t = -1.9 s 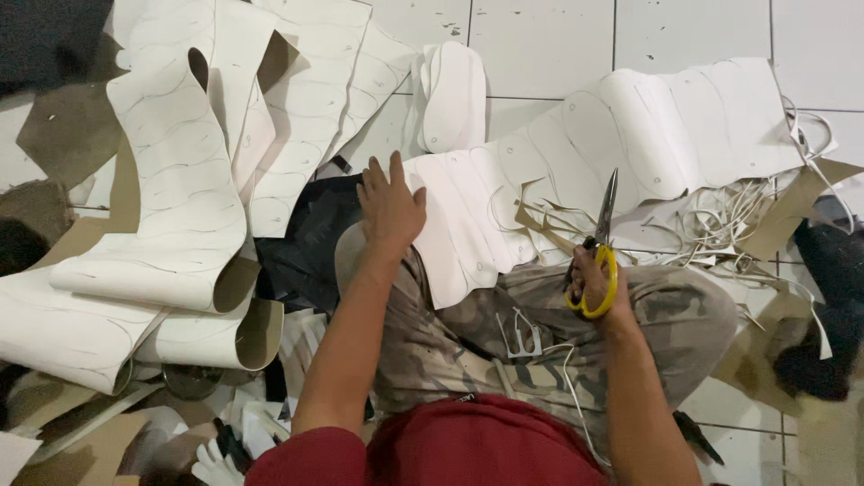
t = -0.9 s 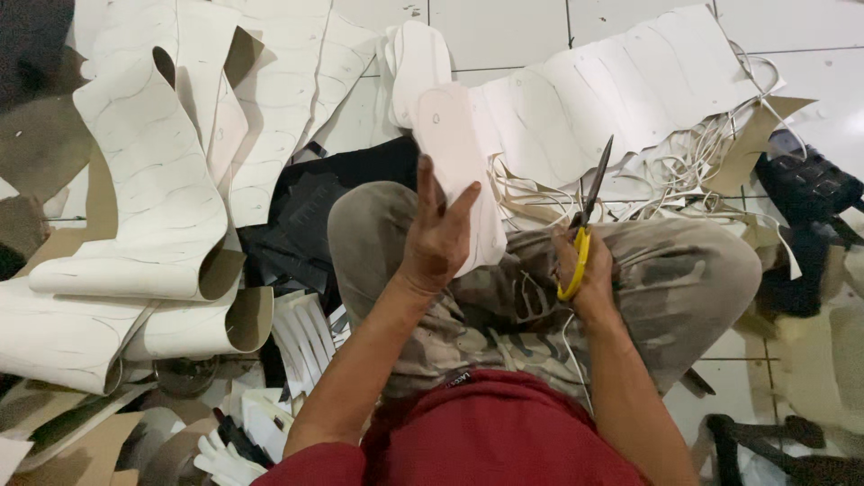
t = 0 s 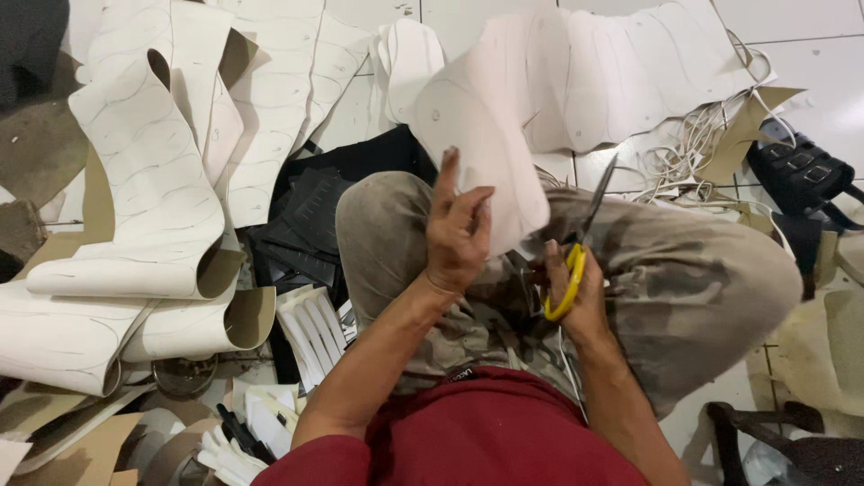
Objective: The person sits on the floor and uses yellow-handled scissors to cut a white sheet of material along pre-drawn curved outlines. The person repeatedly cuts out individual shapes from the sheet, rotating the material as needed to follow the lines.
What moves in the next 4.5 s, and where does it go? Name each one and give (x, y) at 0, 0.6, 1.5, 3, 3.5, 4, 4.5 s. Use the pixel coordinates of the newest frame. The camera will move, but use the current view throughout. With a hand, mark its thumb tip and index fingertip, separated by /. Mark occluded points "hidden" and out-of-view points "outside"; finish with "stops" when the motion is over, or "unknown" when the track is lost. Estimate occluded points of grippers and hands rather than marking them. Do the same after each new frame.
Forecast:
yellow-handled scissors: (576, 247) (583, 205) (778, 172) (555, 322) (548, 321) (544, 307) (535, 305)
long white sheet with drawn outlines: (560, 88) (574, 66) (625, 100) (593, 140) stops
left hand: (485, 199)/(491, 187) (469, 178)/(454, 163) (500, 165)/(489, 157) (452, 177)/(450, 138) (499, 198)/(480, 136) (506, 207)/(486, 143) (494, 205)/(482, 150)
right hand: (544, 240)/(544, 260) (571, 191)/(552, 205) (672, 162)/(708, 165) (562, 330)/(539, 346) (539, 326)/(526, 331) (537, 309)/(531, 328) (522, 316)/(522, 325)

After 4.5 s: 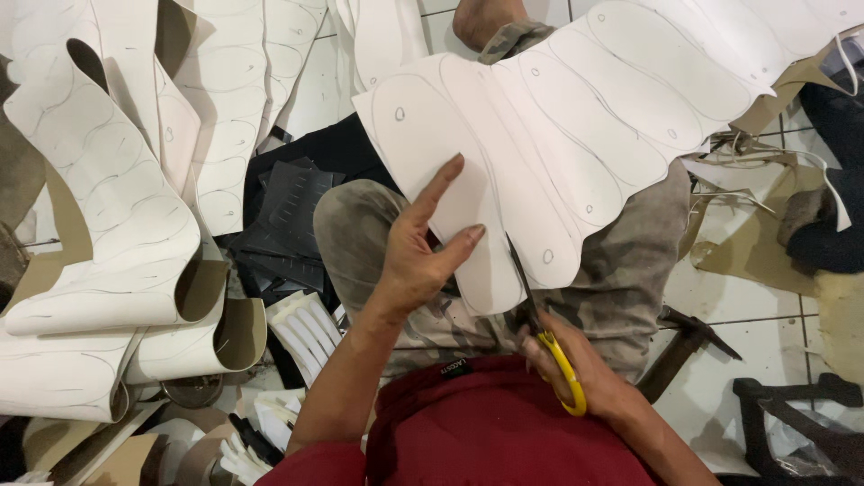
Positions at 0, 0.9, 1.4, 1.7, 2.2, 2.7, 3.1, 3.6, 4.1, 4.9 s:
yellow-handled scissors: (539, 325) (528, 310) (495, 312) (485, 291) (487, 276) (484, 266) (484, 257) (466, 239) (472, 254) (517, 293)
long white sheet with drawn outlines: (610, 115) (609, 116) (592, 112) (584, 113) (586, 113) (587, 114) (583, 111) (588, 105) (613, 100) (613, 100)
white insole cutout: hidden hidden hidden hidden hidden hidden hidden (395, 241) (391, 232) (420, 178)
left hand: (479, 229)/(459, 162) (478, 247)/(461, 183) (422, 219)/(420, 178) (421, 226)/(406, 172) (427, 227)/(399, 172) (415, 223)/(379, 158) (410, 226)/(377, 164) (406, 238)/(378, 174) (383, 216)/(375, 199) (475, 227)/(451, 174)
right hand: (523, 341)/(525, 347) (509, 319)/(510, 335) (504, 319)/(480, 359) (489, 293)/(466, 327) (491, 283)/(477, 327) (489, 279)/(469, 315) (485, 263)/(479, 309) (460, 247)/(468, 285) (442, 280)/(442, 284) (511, 303)/(492, 302)

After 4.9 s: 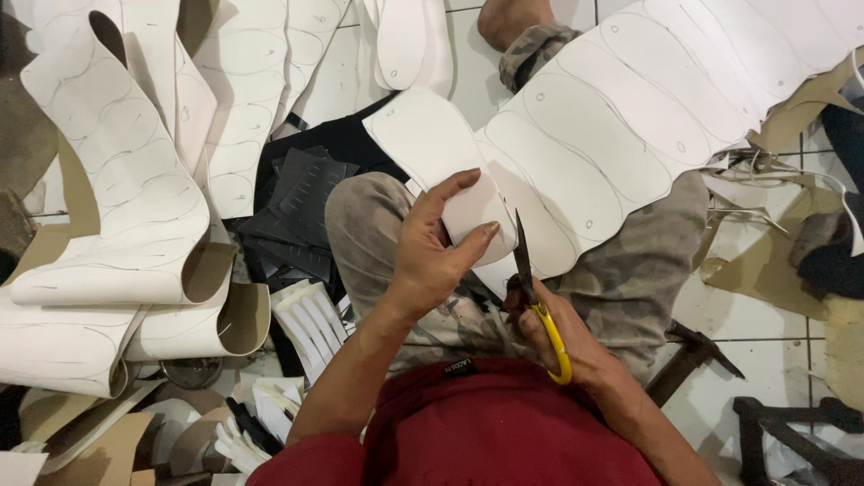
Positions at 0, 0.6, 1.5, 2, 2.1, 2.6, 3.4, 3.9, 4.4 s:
yellow-handled scissors: (532, 298) (536, 301) (536, 297) (538, 292) (542, 293) (544, 284) (538, 285) (543, 278) (538, 285)
white insole cutout: (445, 175) (443, 167) (452, 178) (453, 192) (466, 203) (478, 205) (481, 227) (488, 239) (478, 232)
left hand: (497, 228)/(477, 174) (492, 229)/(471, 173) (492, 230)/(475, 169) (487, 224)/(469, 159) (494, 231)/(480, 168) (504, 244)/(493, 175) (483, 212)/(462, 155) (495, 232)/(483, 176) (485, 232)/(477, 179)
right hand: (525, 308)/(505, 306) (534, 309)/(523, 319) (518, 304)/(511, 308) (520, 315)/(510, 304) (524, 310)/(517, 292) (521, 319)/(519, 293) (527, 316)/(516, 288) (537, 287)/(522, 287) (533, 298)/(519, 300)

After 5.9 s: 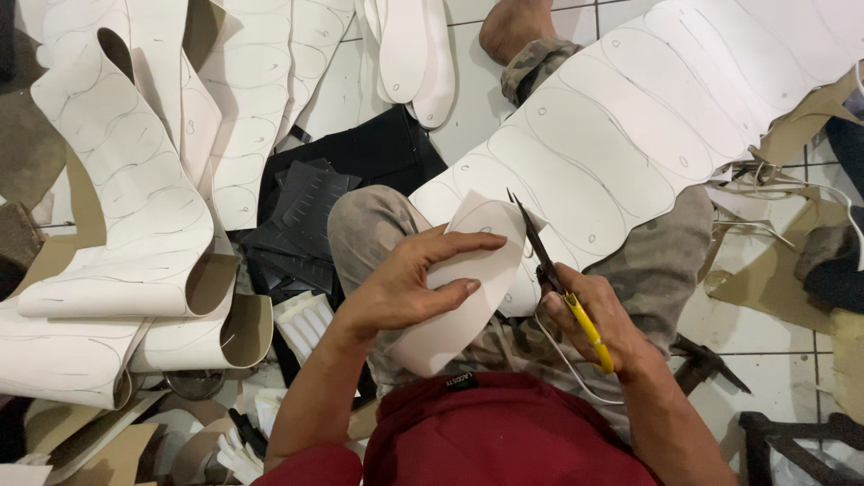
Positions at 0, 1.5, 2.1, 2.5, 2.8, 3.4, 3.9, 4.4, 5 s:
yellow-handled scissors: (558, 283) (553, 269) (560, 275) (557, 280) (540, 269) (541, 273) (544, 279) stops
white insole cutout: (466, 281) (420, 236) (417, 213) (401, 190) (452, 159) (437, 164) (430, 150) (435, 152) (444, 162)
left hand: (478, 281)/(502, 240) (503, 229)/(511, 218) (492, 232)/(495, 228) (472, 226)/(469, 209) (481, 219)/(383, 180) (501, 228)/(468, 184) (487, 231)/(463, 180) (478, 229)/(449, 167) (474, 235)/(452, 175)
right hand: (549, 296)/(552, 306) (547, 278)/(524, 290) (551, 284)/(536, 304) (547, 292)/(542, 311) (527, 277)/(517, 297) (531, 277)/(515, 289) (536, 288)/(535, 305) (520, 297)/(526, 293) (531, 295)/(535, 304)

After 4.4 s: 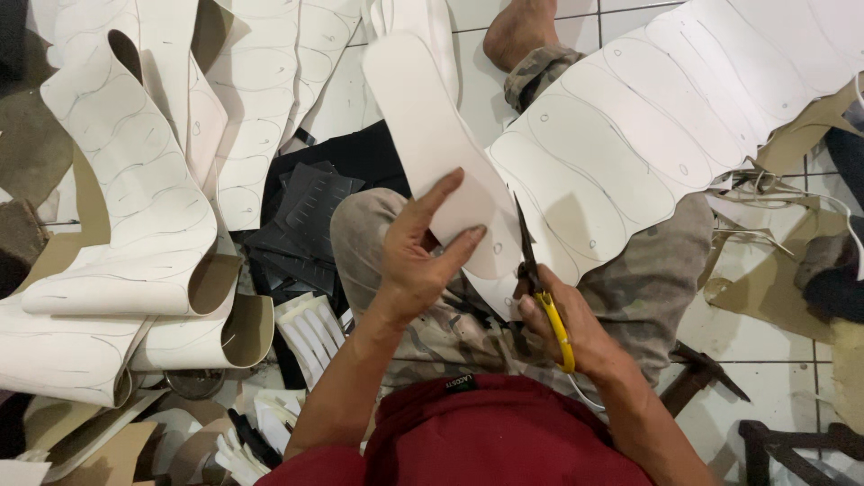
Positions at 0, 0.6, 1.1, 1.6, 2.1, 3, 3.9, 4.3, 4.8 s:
yellow-handled scissors: (539, 285) (543, 284) (540, 284) (538, 288) (552, 286) (533, 267) (550, 270) stops
white insole cutout: (439, 155) (448, 165) (463, 187) (455, 187) (492, 227) (501, 262) (516, 278) stops
left hand: (480, 231)/(453, 170) (476, 237)/(455, 178) (480, 239)/(464, 174) (456, 213)/(450, 166) (485, 228)/(477, 172) (497, 237)/(477, 175) (511, 258)/(499, 198) (512, 247)/(506, 202) (513, 252)/(512, 207)
right hand: (521, 300)/(526, 296) (531, 298)/(535, 308) (523, 299)/(533, 298) (530, 307)/(536, 310) (536, 298)/(514, 293) (525, 336)/(513, 286) (524, 294)/(514, 274) (528, 283)/(517, 256) (538, 272)/(516, 246)

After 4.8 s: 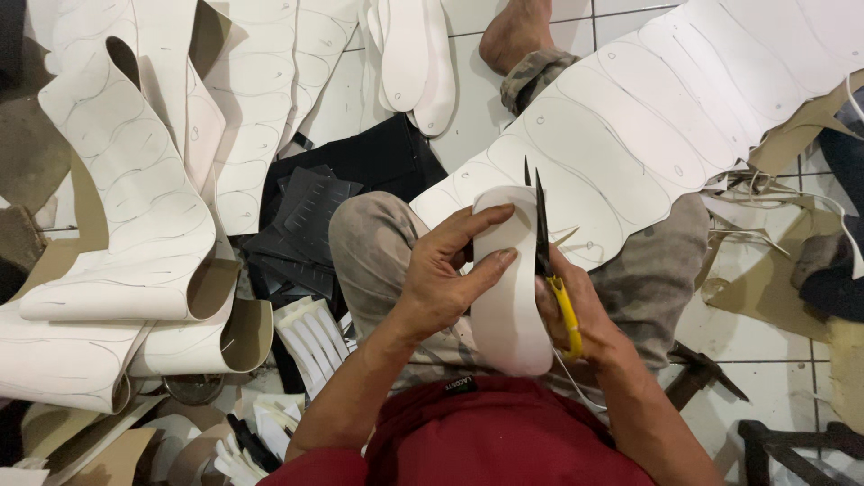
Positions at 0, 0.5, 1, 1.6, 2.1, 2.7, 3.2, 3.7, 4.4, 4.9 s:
yellow-handled scissors: (549, 269) (556, 270) (564, 275) (579, 282) (579, 264) (543, 272) (540, 274) (545, 274) (561, 280) (584, 263)
white insole cutout: (508, 281) (488, 283) (466, 286) (447, 290) (423, 110) (431, 197) (429, 191) (417, 184) (411, 180) (425, 176)
left hand: (510, 254)/(509, 210) (502, 258)/(502, 213) (484, 261)/(494, 219) (471, 265)/(492, 227) (406, 196)/(392, 179) (494, 222)/(483, 195) (491, 220)/(486, 188) (490, 219)/(488, 189) (481, 225)/(479, 190) (473, 235)/(456, 184)
right hand: (535, 274)/(514, 249) (543, 281)/(542, 288) (553, 293)/(565, 296) (572, 301)/(589, 306) (562, 273)/(555, 288) (530, 289)/(512, 286) (534, 288)/(517, 287) (537, 289)/(528, 297) (556, 295)/(564, 302) (573, 276)/(575, 294)

